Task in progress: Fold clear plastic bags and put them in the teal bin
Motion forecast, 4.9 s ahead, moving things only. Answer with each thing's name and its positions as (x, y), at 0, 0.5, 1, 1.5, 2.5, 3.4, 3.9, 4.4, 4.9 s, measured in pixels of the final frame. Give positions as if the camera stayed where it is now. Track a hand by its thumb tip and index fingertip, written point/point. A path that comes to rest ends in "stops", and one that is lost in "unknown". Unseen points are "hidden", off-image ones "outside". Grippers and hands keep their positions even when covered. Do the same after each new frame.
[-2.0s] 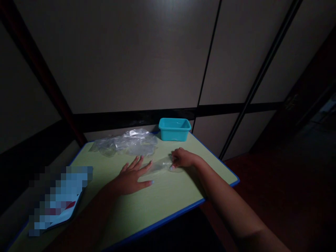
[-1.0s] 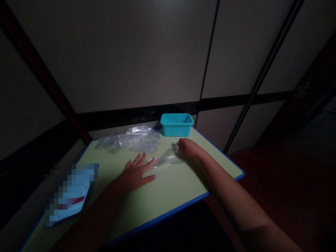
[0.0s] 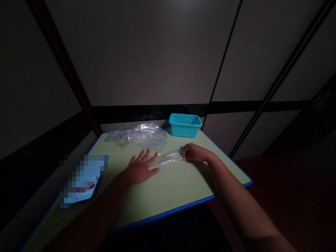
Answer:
right hand: (185, 159)/(184, 159) (185, 159)/(184, 157) (181, 156)/(180, 151) (179, 150)/(183, 155) (183, 155)/(179, 152) (176, 146)/(180, 152) (178, 152)/(181, 154) (162, 168)/(159, 153) (169, 163)/(168, 151)

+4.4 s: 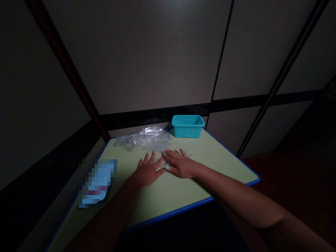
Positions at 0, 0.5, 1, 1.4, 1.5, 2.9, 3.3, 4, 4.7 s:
right hand: (167, 170)/(163, 156) (173, 165)/(172, 153) (174, 154)/(172, 140) (166, 167)/(162, 154) (166, 167)/(162, 154) (169, 168)/(166, 153) stops

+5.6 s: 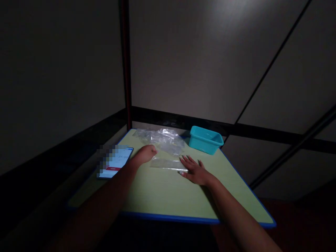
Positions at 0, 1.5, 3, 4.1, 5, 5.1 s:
left hand: (156, 152)/(156, 154) (159, 158)/(157, 157) (157, 153)/(159, 154) (157, 158)/(158, 158) (160, 155)/(158, 161) (161, 155)/(159, 160)

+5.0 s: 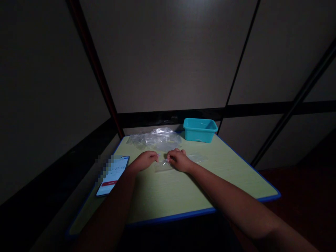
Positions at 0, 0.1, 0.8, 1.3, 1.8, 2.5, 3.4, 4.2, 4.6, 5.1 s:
clear plastic bag: (174, 162) (174, 162) (174, 163) (174, 163) (174, 162) (172, 163) (177, 162) (182, 161) (183, 162) (176, 164)
left hand: (158, 157)/(158, 162) (158, 157)/(158, 161) (162, 156)/(158, 162) (160, 161)/(159, 162) (159, 159)/(159, 161) (157, 160)/(158, 162) (177, 169)/(175, 153) (177, 171)/(173, 158) (176, 172)/(178, 160) (174, 172)/(169, 151)
right hand: (169, 161)/(168, 161) (169, 160)/(168, 161) (168, 159)/(168, 161) (169, 158)/(170, 160) (176, 155)/(178, 159) (175, 154)/(179, 159) (175, 156)/(178, 157) (190, 152)/(193, 153) (197, 153)/(199, 151) (172, 159)/(171, 148)

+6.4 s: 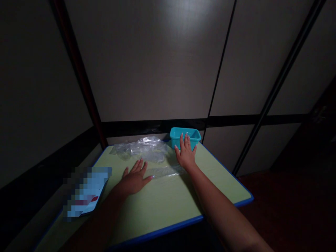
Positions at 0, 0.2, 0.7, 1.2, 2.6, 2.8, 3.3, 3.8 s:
left hand: (152, 177)/(147, 163) (150, 175)/(145, 162) (141, 160)/(138, 160) (139, 163)/(143, 164) (160, 184)/(154, 168) (160, 184)/(153, 169) (172, 189)/(175, 174) unknown

